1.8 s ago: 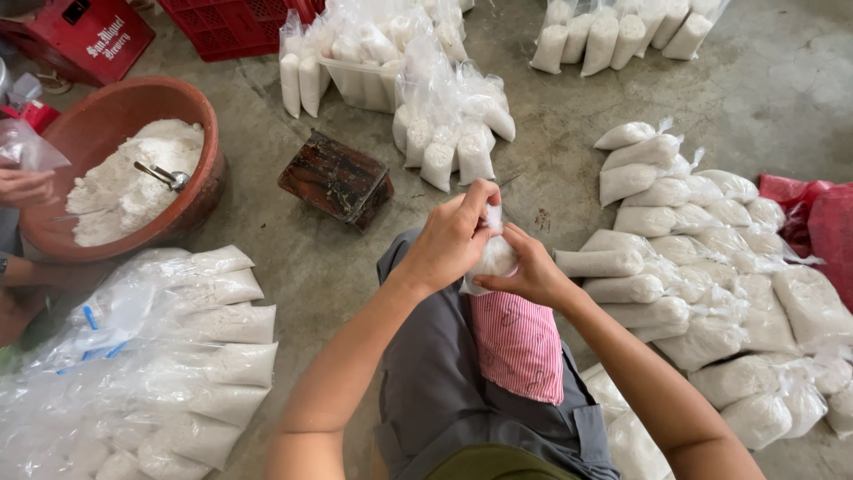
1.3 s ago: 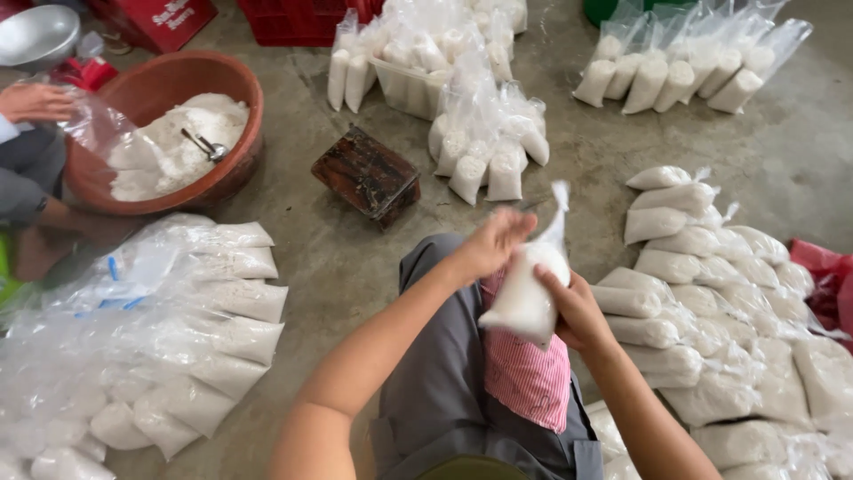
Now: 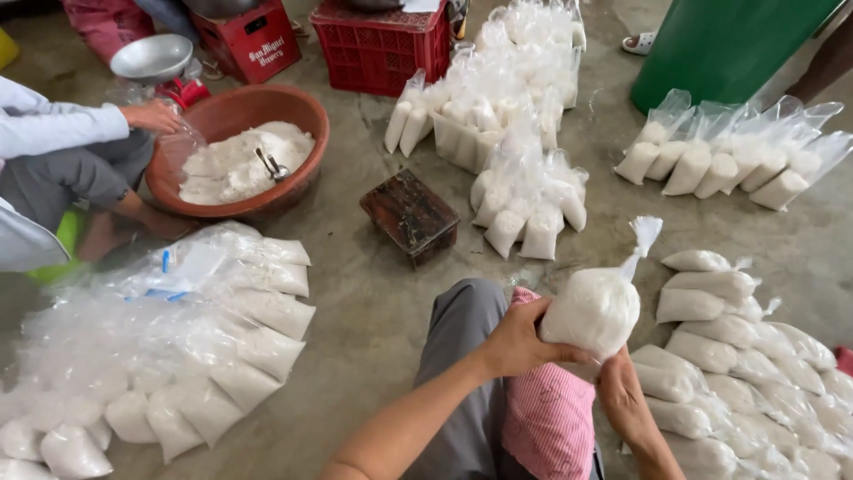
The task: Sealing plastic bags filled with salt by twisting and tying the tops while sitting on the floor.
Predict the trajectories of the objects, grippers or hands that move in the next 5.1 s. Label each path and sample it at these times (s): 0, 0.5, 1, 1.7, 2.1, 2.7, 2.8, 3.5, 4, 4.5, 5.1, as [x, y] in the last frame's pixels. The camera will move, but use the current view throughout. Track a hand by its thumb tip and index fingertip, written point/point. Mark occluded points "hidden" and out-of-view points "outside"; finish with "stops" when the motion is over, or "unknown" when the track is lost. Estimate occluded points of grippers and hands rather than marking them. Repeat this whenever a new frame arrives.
knotted clear plastic bag of salt: [590, 311] [585, 317] [574, 321] [579, 350] [581, 358] [593, 361] [590, 363] [560, 347] [582, 352] [570, 380] [600, 367]
left hand: [583, 363]/[575, 321] [573, 362]/[567, 311] [556, 337]/[563, 297] [582, 368]/[572, 320] [581, 351]/[574, 328] [585, 406]/[585, 359] [581, 401]/[577, 360] [550, 355]/[544, 350] [556, 363]/[548, 361] [566, 415]/[557, 351] [578, 400]/[562, 341]
right hand: [610, 354]/[595, 324] [578, 346]/[584, 324] [553, 348]/[565, 317] [588, 358]/[591, 339] [579, 351]/[590, 325] [573, 365]/[593, 335] [577, 358]/[594, 330] [545, 377]/[558, 367] [583, 387]/[595, 365] [563, 417]/[600, 371] [631, 365]/[611, 353]

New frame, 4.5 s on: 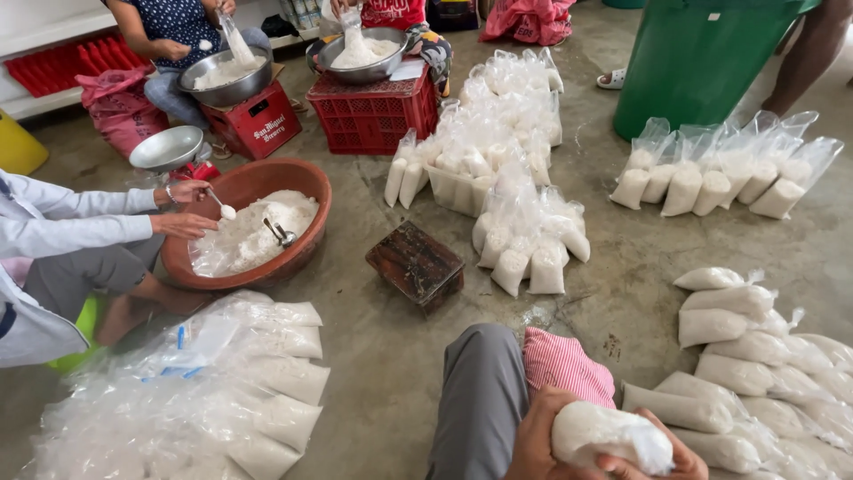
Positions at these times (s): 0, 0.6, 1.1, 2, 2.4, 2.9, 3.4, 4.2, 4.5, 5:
knotted clear plastic bag of salt: [602, 437] [632, 420] [587, 409] [642, 406] outside outside outside outside outside hidden
knotted clear plastic bag of salt: hidden hidden hidden hidden outside outside outside outside outside [611, 373]
left hand: [602, 477]/[585, 406] [614, 457]/[589, 392] [556, 421]/[538, 382] [626, 449]/[609, 406] [645, 452]/[636, 419] [662, 448]/[659, 427] [575, 403]/[563, 359] [540, 363]/[540, 370] [677, 430]/[675, 413] [605, 416]/[597, 360]
right hand: [603, 476]/[636, 422] [667, 414]/[644, 402] [584, 456]/[593, 416] [639, 441]/[640, 413] outside outside outside outside outside [617, 384]/[617, 357]

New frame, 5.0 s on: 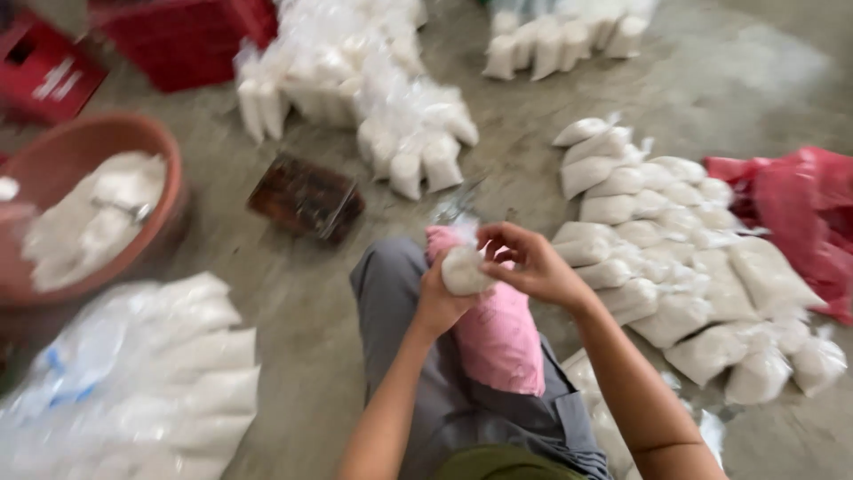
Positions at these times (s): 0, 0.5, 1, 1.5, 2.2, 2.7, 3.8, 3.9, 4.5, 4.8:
knotted clear plastic bag of salt: [465, 271] [464, 258] [470, 264] [478, 262] [480, 281] [467, 292] [469, 293] [468, 293] [468, 294] [458, 296]
left hand: [488, 298]/[468, 250] [491, 299]/[460, 229] [479, 231]/[477, 220] [474, 234]/[481, 230] [470, 245]/[477, 248] [465, 242]/[467, 246] [475, 250]/[476, 245] [468, 247]/[470, 255] [488, 263]/[487, 251] [489, 258]/[497, 247]
right hand: [483, 272]/[478, 245] [481, 242]/[484, 237] [483, 234]/[478, 229] [479, 235]/[481, 227] [488, 246]/[495, 246] [490, 251]/[491, 242] [493, 251]/[500, 247] [495, 250]/[499, 242] [501, 250]/[496, 240] [481, 273]/[472, 251]

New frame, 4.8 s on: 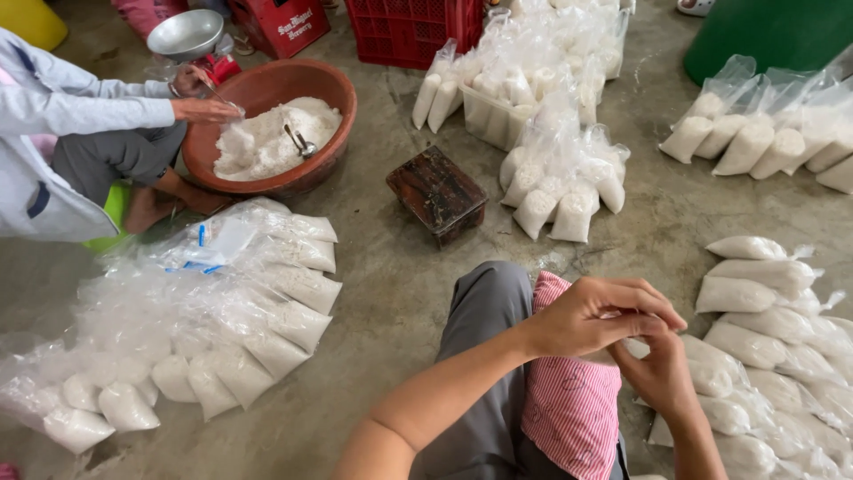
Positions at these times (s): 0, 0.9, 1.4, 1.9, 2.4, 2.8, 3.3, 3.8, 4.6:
knotted clear plastic bag of salt: [616, 351] [613, 336] [599, 342] [578, 381] [604, 361] [617, 387] [636, 354] [639, 346] [626, 322]
left hand: [655, 332]/[674, 326] [631, 307]/[646, 296] [632, 319]/[622, 320] [564, 413]/[585, 366] [611, 378]/[577, 365] [620, 383]/[646, 375] [648, 323]/[656, 314] [660, 320]/[650, 307] [580, 327]/[605, 278]
right hand: [611, 342]/[611, 317] [629, 324]/[640, 297] [613, 306]/[604, 311] [624, 330]/[618, 315] [614, 334]/[615, 321] [644, 332]/[652, 327] [663, 317]/[669, 315] [689, 319]/[693, 312] [674, 265]/[687, 243]

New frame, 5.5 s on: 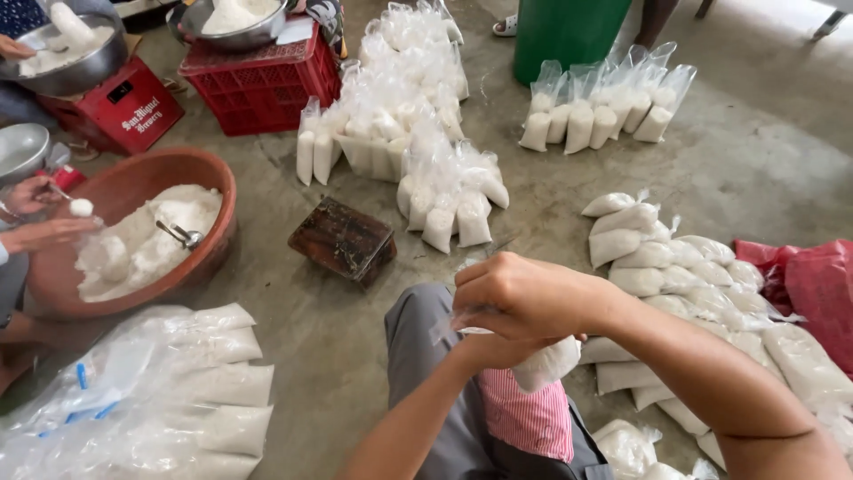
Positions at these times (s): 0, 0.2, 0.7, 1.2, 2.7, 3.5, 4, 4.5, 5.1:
knotted clear plastic bag of salt: [546, 363] [525, 342] [528, 310] [506, 358] [515, 407] [490, 332] [505, 332] [509, 327] [515, 335]
left hand: [537, 349]/[536, 307] [549, 307]/[548, 318] [541, 290]/[541, 279] [506, 303]/[524, 293] [552, 375]/[565, 367] [513, 283]/[510, 279] [518, 313]/[513, 308] [521, 307]/[523, 299] [521, 319]/[520, 310]
right hand: [459, 318]/[473, 318] [503, 254]/[512, 264] [598, 198]/[593, 204] [510, 331]/[497, 282] [645, 363]/[630, 372] [533, 274]/[527, 299] [524, 319]/[529, 296] [528, 311]/[531, 304] [534, 313]/[527, 308]

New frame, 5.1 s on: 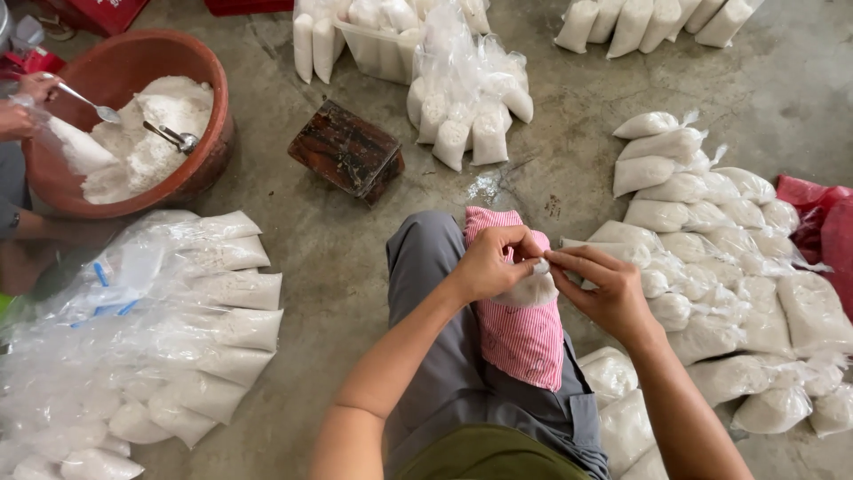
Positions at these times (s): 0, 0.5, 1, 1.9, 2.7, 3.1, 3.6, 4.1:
knotted clear plastic bag of salt: [530, 285] [532, 284] [538, 282] [547, 290] [554, 283] [556, 278] [569, 275] [535, 253]
left hand: [538, 266]/[539, 258] [549, 270]/[549, 262] [549, 260]/[547, 257] [565, 279]/[546, 243] [556, 270]/[541, 250] [555, 266]/[542, 246] [542, 342]/[550, 244] [532, 249]/[504, 206]
right hand: [555, 265]/[549, 259] [561, 267]/[558, 260] [565, 254]/[562, 238] [560, 280]/[566, 236] [589, 276]/[585, 259] [588, 270]/[583, 258] [631, 246]/[629, 209] [573, 250]/[540, 252]

